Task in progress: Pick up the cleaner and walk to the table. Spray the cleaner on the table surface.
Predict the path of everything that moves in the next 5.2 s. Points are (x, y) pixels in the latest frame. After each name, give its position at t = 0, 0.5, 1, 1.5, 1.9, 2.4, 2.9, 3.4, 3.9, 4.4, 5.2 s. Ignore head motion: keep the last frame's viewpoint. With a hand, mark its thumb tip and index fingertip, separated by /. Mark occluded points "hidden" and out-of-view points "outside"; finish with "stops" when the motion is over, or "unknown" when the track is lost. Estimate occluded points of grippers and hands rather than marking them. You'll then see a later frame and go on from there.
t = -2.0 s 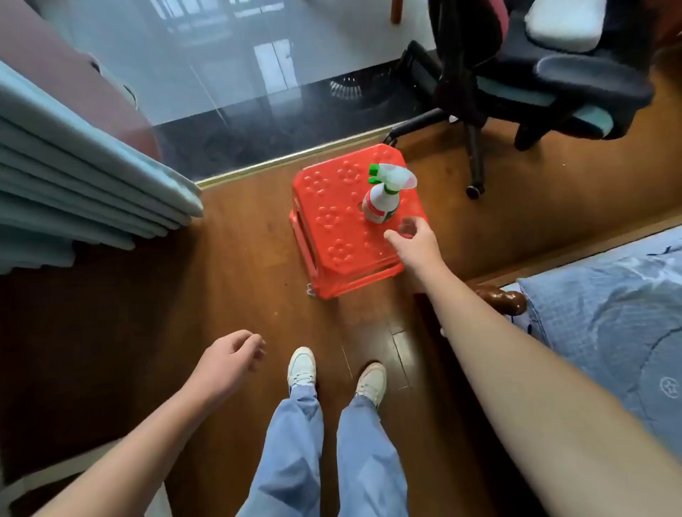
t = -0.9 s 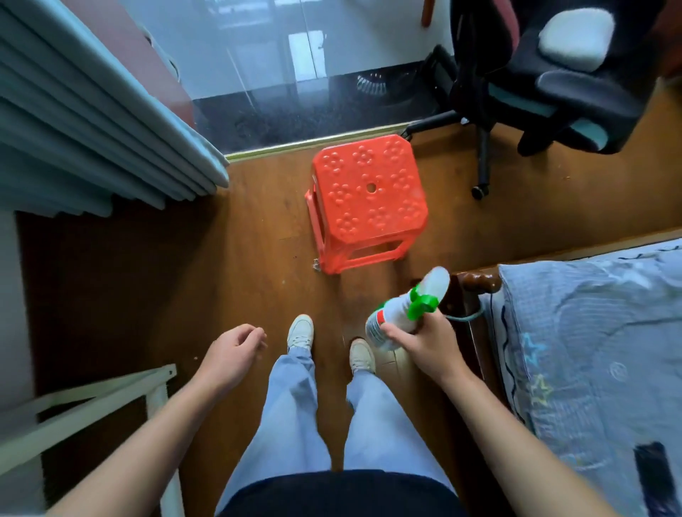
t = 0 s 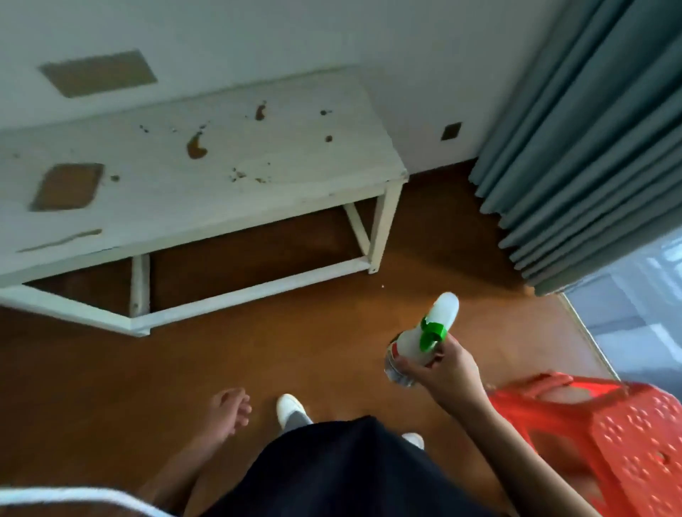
white and green spray bottle: (416, 345) (240, 303) (55, 266) outside (18, 224) (73, 162) (83, 154) (87, 162) (64, 160) (55, 176) (46, 202)
left hand: (242, 396)/(248, 408) (105, 366)/(120, 373) outside/(24, 440) outside outside outside (11, 240)/(10, 229) (33, 225)/(27, 213) (33, 239)/(28, 219) (30, 244)/(28, 219) (22, 226)/(25, 207)
right hand: (397, 363)/(418, 348) (229, 327)/(248, 307) (56, 288)/(67, 269) outside (4, 237)/(34, 224) (60, 170)/(87, 163) (69, 164)/(92, 153) (79, 155)/(93, 152) (61, 144)/(67, 137) (50, 152)/(63, 159) (39, 173)/(63, 180)

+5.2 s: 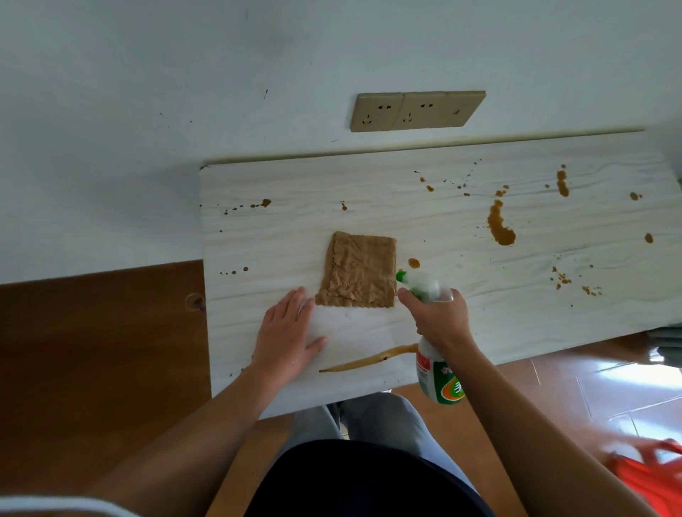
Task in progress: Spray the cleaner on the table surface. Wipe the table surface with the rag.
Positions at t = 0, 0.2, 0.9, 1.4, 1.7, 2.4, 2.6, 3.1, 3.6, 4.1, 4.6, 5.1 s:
white and green spray bottle: (435, 346) (444, 348) (459, 344) (451, 335) (461, 339) (460, 349) (461, 333) (469, 292) (444, 183) (439, 186) (440, 194) (386, 156)
left hand: (326, 334)/(309, 296) (326, 334)/(310, 295) (325, 338)/(308, 301) (323, 340)/(308, 303) (324, 339)/(308, 302) (325, 338)/(309, 301) (324, 341)/(307, 304) (328, 339)/(309, 304) (340, 324)/(312, 297) (348, 319)/(314, 294) (341, 326)/(313, 299) (340, 327)/(312, 298)
right hand: (400, 288)/(419, 296) (410, 287)/(424, 297) (424, 297)/(438, 309) (412, 290)/(429, 304) (424, 287)/(432, 297) (427, 299)/(431, 307) (428, 280)/(435, 290) (427, 251)/(436, 255) (409, 151)/(412, 159) (417, 201)/(421, 187) (427, 222)/(445, 197) (379, 184)/(394, 161)

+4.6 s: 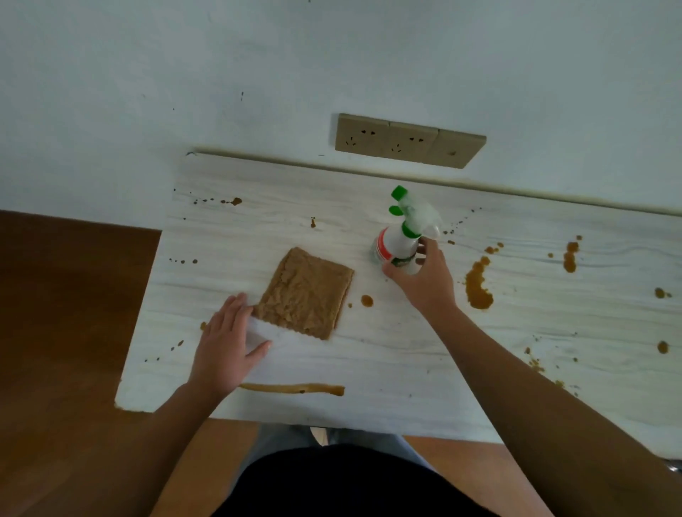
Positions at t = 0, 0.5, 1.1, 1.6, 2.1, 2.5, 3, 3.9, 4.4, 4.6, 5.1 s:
white and green spray bottle: (402, 237) (361, 183) (357, 177) stops
brown rag: (306, 293) (306, 293) (300, 296) (336, 315) (346, 306) (344, 309) (291, 271) (275, 219) (280, 233) (250, 192) (235, 237)
left hand: (269, 345)/(251, 308) (266, 345)/(250, 308) (264, 344)/(249, 309) (263, 345)/(248, 311) (265, 339)/(261, 306) (264, 343)/(260, 306) (227, 308)/(219, 281) (235, 302)/(229, 273) (165, 302)/(164, 282) (172, 315)/(170, 292) (175, 316)/(176, 295)
right hand: (381, 263)/(416, 240) (347, 211)/(373, 190) (312, 272)/(325, 279) (353, 300)/(344, 295) (332, 335)/(337, 310) (337, 323)/(350, 295) (275, 290)/(285, 256) (255, 230)/(270, 203) (262, 248)/(274, 220) (231, 205)/(245, 179) (219, 254)/(225, 224)

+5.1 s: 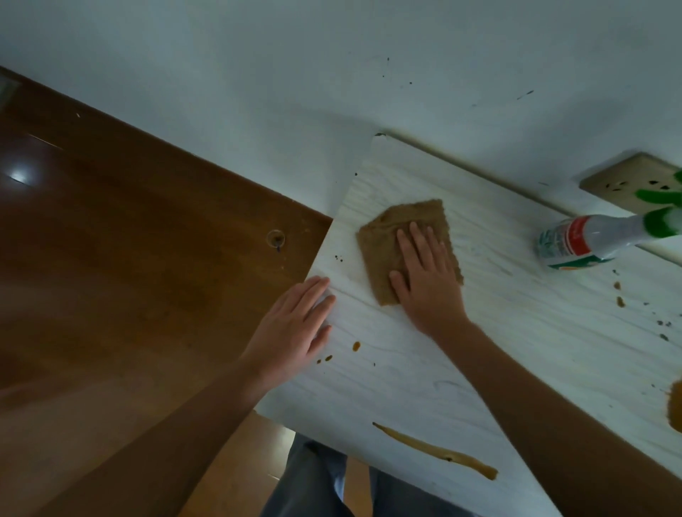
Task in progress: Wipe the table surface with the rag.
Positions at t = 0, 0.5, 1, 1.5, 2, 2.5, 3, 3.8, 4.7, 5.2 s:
brown rag: (409, 252) (367, 226) (394, 200) (425, 267) (405, 339) (509, 472) (493, 389) (450, 387) (361, 379) (319, 366)
left hand: (329, 326)/(329, 298) (327, 325)/(329, 297) (324, 326)/(326, 297) (303, 349)/(303, 319) (330, 387)/(323, 346) (407, 424)/(401, 382) (391, 340)/(394, 302) (386, 327)/(387, 288) (298, 383)/(299, 351) (285, 464)/(289, 429)
right hand: (394, 269)/(405, 234) (351, 245)/(355, 212) (373, 216)/(391, 187) (406, 283)/(424, 248) (391, 361)/(398, 322) (492, 490)/(511, 448) (468, 393)/(497, 368) (420, 388)/(460, 366) (334, 405)/(350, 361) (302, 403)/(308, 357)

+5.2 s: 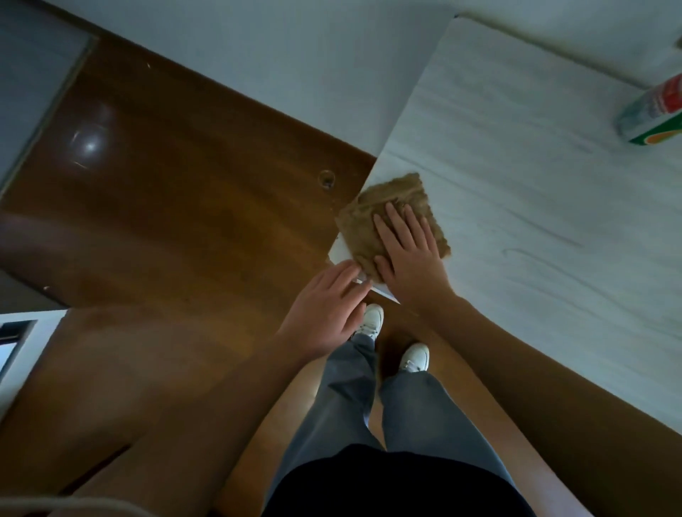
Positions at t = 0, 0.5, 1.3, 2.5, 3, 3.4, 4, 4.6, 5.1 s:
brown rag: (392, 227) (393, 219) (467, 236) (555, 101) (541, 104) (529, 94) (628, 218) (653, 230) (653, 230)
left hand: (362, 303)/(364, 281) (332, 294)/(330, 268) (436, 191)/(436, 166) (451, 170)/(457, 143) (449, 172)/(456, 144) (450, 172)/(455, 144) (483, 184)/(476, 148) (549, 219)/(546, 187) (547, 218)/(546, 186)
right hand: (377, 257)/(381, 223) (370, 242)/(380, 206) (440, 250)/(462, 218) (531, 112)/(560, 87) (524, 123)/(538, 96) (499, 104)/(524, 84) (603, 233)/(622, 205) (675, 160)/outside (639, 163)/(650, 132)

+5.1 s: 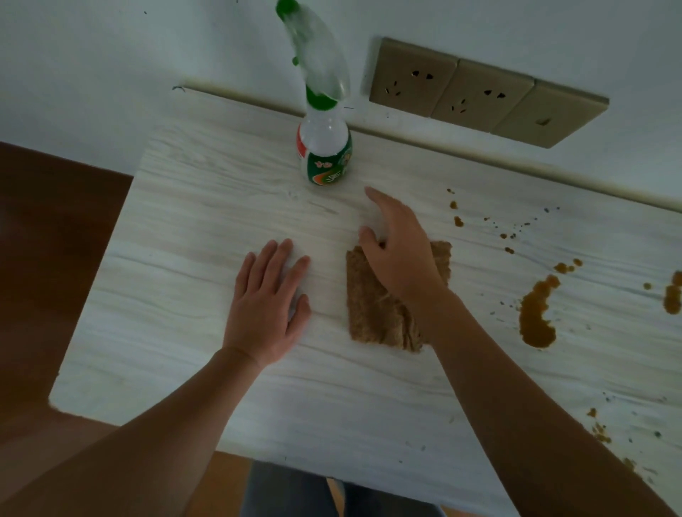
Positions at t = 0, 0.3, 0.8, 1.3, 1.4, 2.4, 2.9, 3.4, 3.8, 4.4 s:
brown rag: (394, 294) (406, 288) (405, 197) (481, 215) (449, 197) (329, 156) (443, 225) (382, 281) (431, 218) (487, 386)
left hand: (303, 294)/(301, 257) (303, 294)/(300, 256) (302, 293)/(300, 256) (301, 293)/(299, 255) (301, 294)/(299, 257) (302, 295)/(301, 257) (300, 294)/(300, 257) (302, 293)/(299, 256) (302, 295)/(302, 256) (353, 360)/(347, 320)
right hand: (364, 226)/(372, 189) (389, 310)/(400, 267) (377, 211)/(400, 177) (457, 226)/(485, 196) (423, 206)/(448, 177) (309, 171)/(321, 135) (426, 243)/(443, 213) (370, 295)/(375, 258) (410, 230)/(427, 197) (466, 400)/(475, 354)

